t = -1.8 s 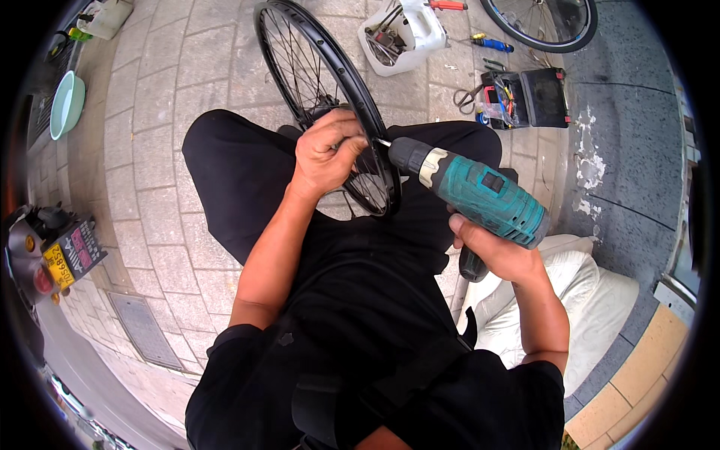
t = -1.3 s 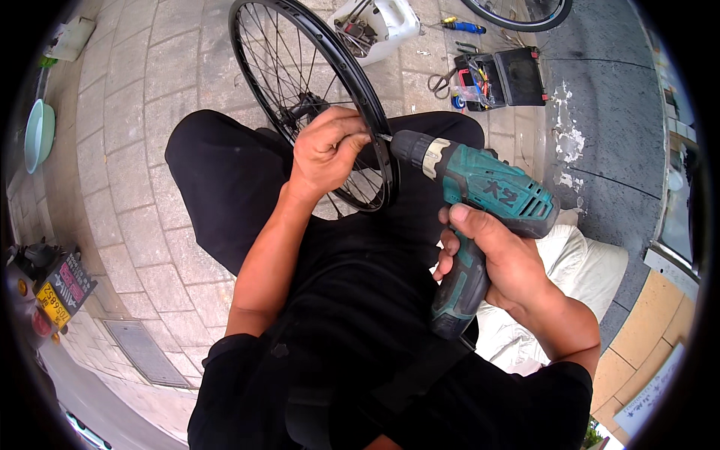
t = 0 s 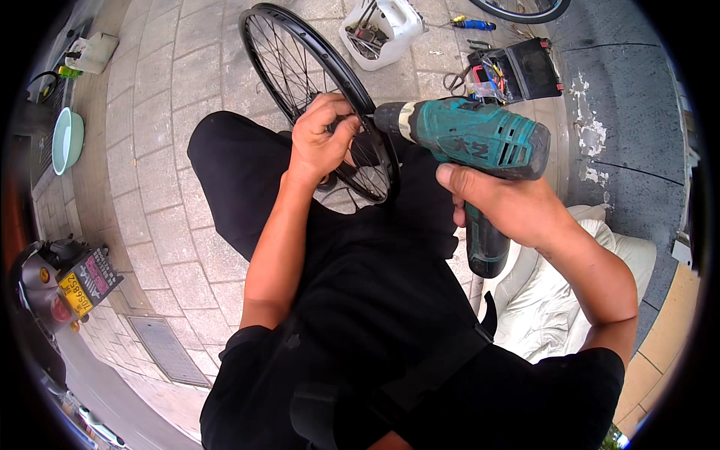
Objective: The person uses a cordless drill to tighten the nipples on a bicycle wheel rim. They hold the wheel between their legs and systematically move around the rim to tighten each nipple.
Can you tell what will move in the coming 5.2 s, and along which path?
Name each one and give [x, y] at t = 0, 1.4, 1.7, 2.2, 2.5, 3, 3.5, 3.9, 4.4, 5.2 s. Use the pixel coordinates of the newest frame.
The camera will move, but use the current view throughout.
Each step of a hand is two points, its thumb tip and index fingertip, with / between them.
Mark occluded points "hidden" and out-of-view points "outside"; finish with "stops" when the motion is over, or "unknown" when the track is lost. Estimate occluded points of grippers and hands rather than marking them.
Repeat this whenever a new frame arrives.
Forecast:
teal cordless drill: [472, 137] [466, 167] [458, 170] [454, 173] [447, 172] [448, 179] [464, 164] [458, 174] [453, 170] [470, 192]
left hand: [358, 119]/[354, 113] [316, 102]/[317, 98] [334, 122]/[338, 116] [337, 131]/[342, 125] [339, 131]/[343, 125] [348, 134]/[347, 130] [356, 136]/[355, 130] [355, 135]/[356, 129] [353, 134]/[353, 126] [328, 118]/[326, 115]
right hand: [442, 172]/[448, 181] [449, 200]/[443, 185] [448, 204]/[448, 191] [448, 207]/[446, 191] [447, 206]/[442, 183] [471, 205]/[462, 165] [485, 201]/[480, 161] [483, 199]/[478, 162] [479, 199]/[476, 161] [482, 219]/[474, 180]

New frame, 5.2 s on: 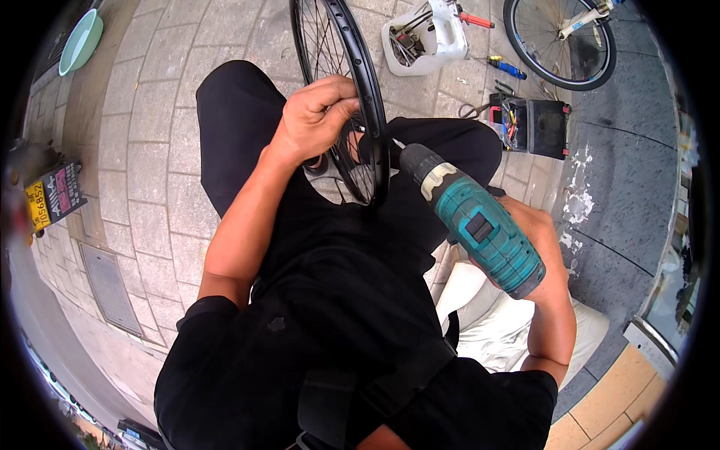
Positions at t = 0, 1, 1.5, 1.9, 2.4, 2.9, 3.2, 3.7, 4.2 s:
teal cordless drill: [472, 219] [463, 186] [471, 183] [479, 183] [478, 179] [466, 182] [456, 200] [473, 195] [465, 180]
left hand: [357, 104]/[356, 100] [357, 122]/[359, 117] [371, 125]/[372, 121] [378, 129]/[375, 124] [377, 124]/[375, 118] [366, 83]/[368, 76] [371, 95]/[372, 93] [356, 120]/[359, 118] [360, 116]/[363, 116]
right hand: [475, 247]/[479, 210] [461, 227]/[467, 198] [495, 221]/[497, 175] [500, 219]/[503, 178] [495, 222]/[496, 175] [475, 220]/[479, 182] [470, 234]/[471, 191] [472, 234]/[479, 208] [466, 224]/[469, 188]

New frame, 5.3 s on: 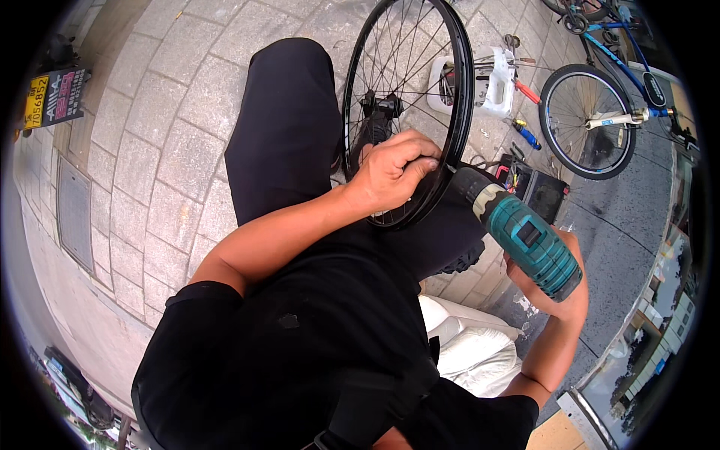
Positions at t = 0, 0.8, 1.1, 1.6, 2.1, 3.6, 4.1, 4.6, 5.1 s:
teal cordless drill: [521, 232] [502, 230] [516, 224] [518, 207] [530, 204] [539, 208] [491, 227] [475, 234] [460, 237]
black tireless bicycle wheel: [403, 110] [408, 104] [405, 103] [406, 102] [413, 103] [422, 109] [407, 115] [400, 112] [399, 120]
left hand: [430, 163]/[435, 156] [423, 121]/[428, 108] [419, 124]/[425, 117] [423, 126]/[426, 119] [434, 132]/[440, 126] [441, 134]/[446, 130] [414, 124]/[420, 111] [421, 167]/[414, 130] [418, 192]/[411, 158]
right hand: [511, 267]/[519, 248] [503, 267]/[515, 243] [509, 266]/[520, 242] [510, 243]/[520, 224] [507, 233]/[502, 219] [508, 222]/[505, 229] [468, 229]/[467, 219] [453, 241]/[454, 229] [435, 249]/[439, 241]

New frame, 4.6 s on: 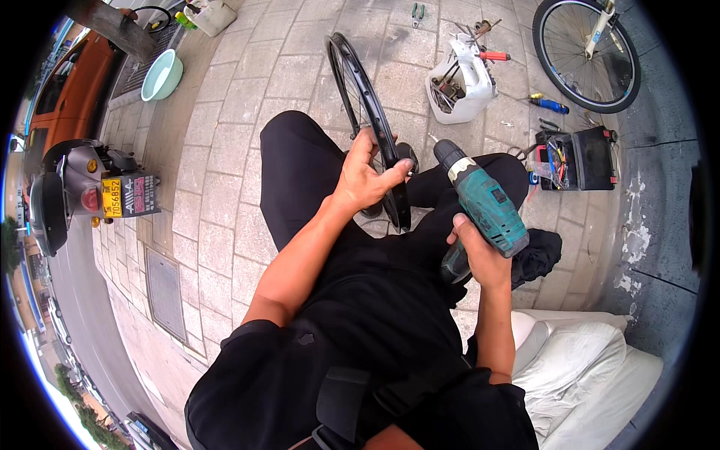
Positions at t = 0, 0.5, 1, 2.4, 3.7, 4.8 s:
teal cordless drill: [481, 202] [469, 212] [474, 206] [482, 199] [555, 194] [559, 196]
black tireless bicycle wheel: [369, 130] [371, 137] [375, 132] [383, 128] [407, 124] [409, 125]
left hand: [408, 166]/[390, 140] [418, 189]/[398, 163] [387, 140]/[398, 146] [404, 141]/[404, 134] [442, 138]/[458, 144] [448, 140]/[465, 146]
right hand: [459, 218]/[460, 207] [447, 233]/[451, 224] [466, 227]/[467, 196] [496, 218]/[482, 163] [549, 218]/[547, 208] [550, 220]/[547, 215]

